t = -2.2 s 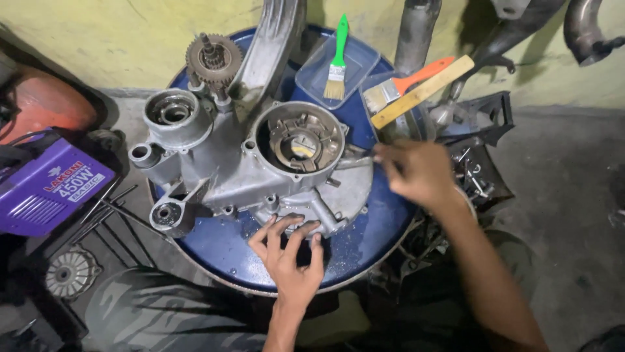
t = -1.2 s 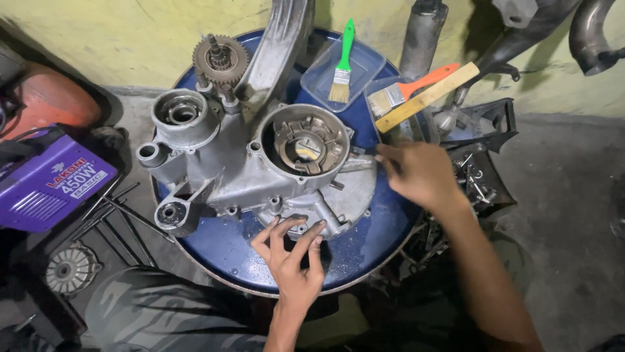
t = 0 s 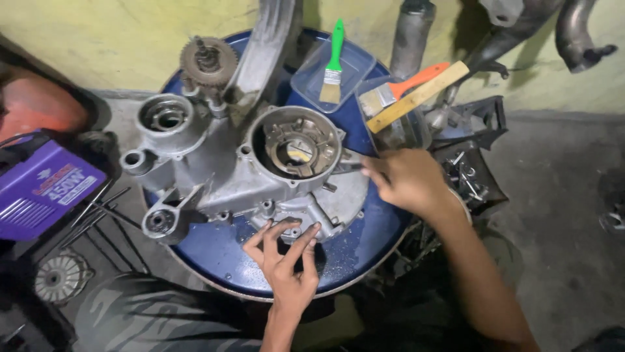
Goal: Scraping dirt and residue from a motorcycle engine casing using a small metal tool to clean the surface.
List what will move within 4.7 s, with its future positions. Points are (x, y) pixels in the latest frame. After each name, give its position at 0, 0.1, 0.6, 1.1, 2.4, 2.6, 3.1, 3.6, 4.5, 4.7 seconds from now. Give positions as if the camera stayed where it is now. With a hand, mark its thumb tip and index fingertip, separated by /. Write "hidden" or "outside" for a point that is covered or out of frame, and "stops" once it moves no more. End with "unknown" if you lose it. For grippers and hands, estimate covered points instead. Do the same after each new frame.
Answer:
small black-handled wire brush: (359, 166) (369, 165) (357, 167) (350, 170) (355, 167) (353, 183) (359, 212) (343, 205) (384, 194) (426, 161)
right hand: (368, 168)/(368, 165) (378, 166)/(371, 166) (368, 171)/(371, 172) (365, 197)/(348, 167) (366, 202)/(359, 172) (378, 202)/(362, 177) (374, 220)/(364, 217) (363, 216)/(349, 208) (409, 206)/(390, 194) (441, 179)/(432, 160)

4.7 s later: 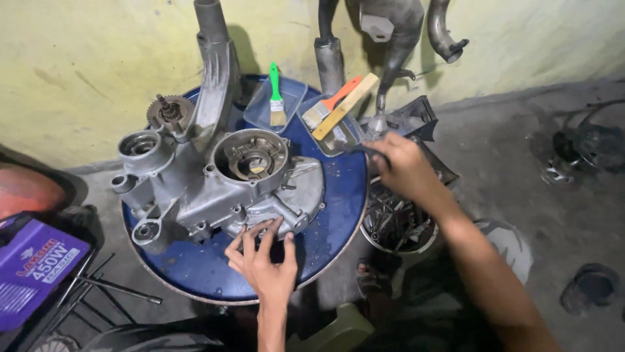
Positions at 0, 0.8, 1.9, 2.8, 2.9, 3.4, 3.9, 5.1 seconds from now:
silver motorcycle engine casing: (207, 177) (208, 173) (208, 170) (209, 177) (209, 178) (207, 174) (202, 151) (203, 152)
small black-handled wire brush: (359, 148) (353, 125) (355, 128) (266, 112) (266, 113) (269, 124) (261, 129) (298, 193)
left hand: (286, 233)/(281, 221) (303, 235)/(297, 217) (273, 227)/(271, 228) (302, 228)/(297, 211) (303, 229)/(294, 213) (292, 241)/(279, 210) (244, 221)/(239, 197) (283, 220)/(281, 216)
right hand: (374, 159)/(363, 146) (366, 128)/(357, 121) (355, 135)/(350, 135) (276, 138)/(279, 132) (277, 138)/(283, 135) (285, 145)/(287, 144) (279, 154)/(282, 153) (327, 206)/(305, 193)

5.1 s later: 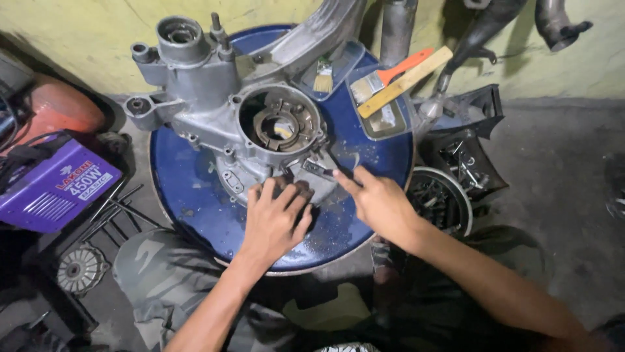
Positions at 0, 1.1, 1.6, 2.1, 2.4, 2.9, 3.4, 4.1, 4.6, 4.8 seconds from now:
small black-handled wire brush: (330, 173) (354, 177) (328, 167) (327, 168) (337, 169) (408, 117) (408, 106) (405, 117) (404, 114) (359, 150)
left hand: (309, 203)/(307, 197) (304, 207)/(306, 199) (304, 207)/(306, 199) (304, 213)/(305, 198) (305, 213)/(305, 188) (304, 221)/(303, 196) stops
right hand: (358, 194)/(337, 175) (380, 187)/(360, 181) (350, 180)/(339, 176) (349, 181)/(335, 174) (362, 182)/(343, 168) (427, 131)/(412, 115) (420, 112)/(412, 100) (420, 123)/(408, 112) (423, 127)/(407, 115) (380, 154)/(368, 148)

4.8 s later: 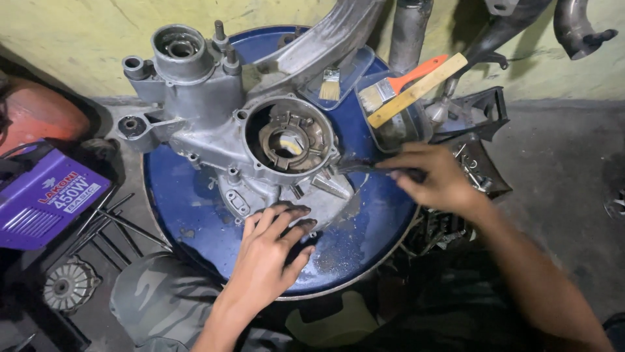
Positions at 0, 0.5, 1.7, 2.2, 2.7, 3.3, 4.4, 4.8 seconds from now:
small black-handled wire brush: (371, 168) (362, 171) (350, 175) (394, 137) (353, 180) (349, 167) (351, 165) (334, 173)
right hand: (394, 173)/(380, 165) (388, 176)/(371, 169) (378, 183)/(356, 177) (420, 155)/(401, 142) (386, 181)/(360, 181) (368, 162)/(356, 169) (371, 159)/(359, 162) (353, 174)/(347, 169)

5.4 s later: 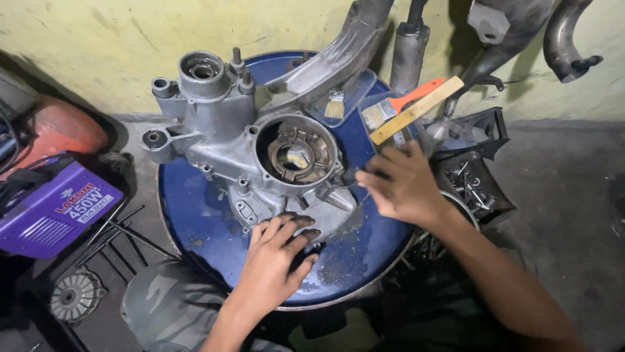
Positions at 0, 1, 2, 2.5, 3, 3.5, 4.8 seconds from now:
small black-handled wire brush: (352, 180) (372, 167) (367, 164) (328, 189) (327, 188) (331, 189) (359, 169)
right hand: (370, 177)/(360, 176) (386, 166)/(378, 162) (376, 160)/(371, 163) (355, 218)/(341, 189) (356, 205)/(341, 189) (356, 186)/(349, 191) (370, 165)/(366, 162)

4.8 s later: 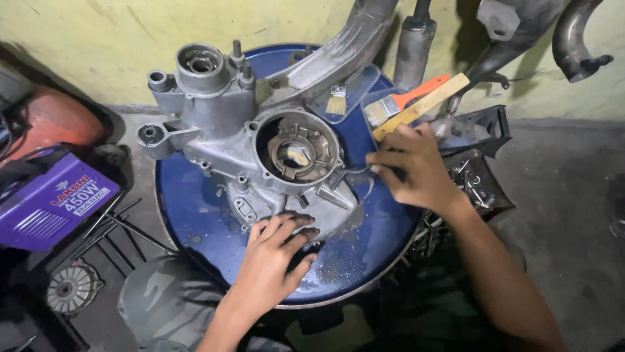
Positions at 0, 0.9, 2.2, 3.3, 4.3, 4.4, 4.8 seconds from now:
small black-handled wire brush: (361, 169) (346, 174) (373, 151) (351, 170) (412, 135) (411, 136) (347, 182)
left hand: (315, 258)/(314, 238) (315, 259)/(314, 240) (316, 258)/(315, 239) (315, 257)/(314, 238) (317, 256)/(316, 237) (317, 257)/(316, 238) (318, 256)/(314, 225)
right hand: (373, 165)/(369, 162) (377, 171)/(361, 176) (380, 154)/(393, 148) (353, 174)/(365, 165) (406, 140)/(423, 136) (409, 138)/(427, 136) (357, 188)/(358, 180)

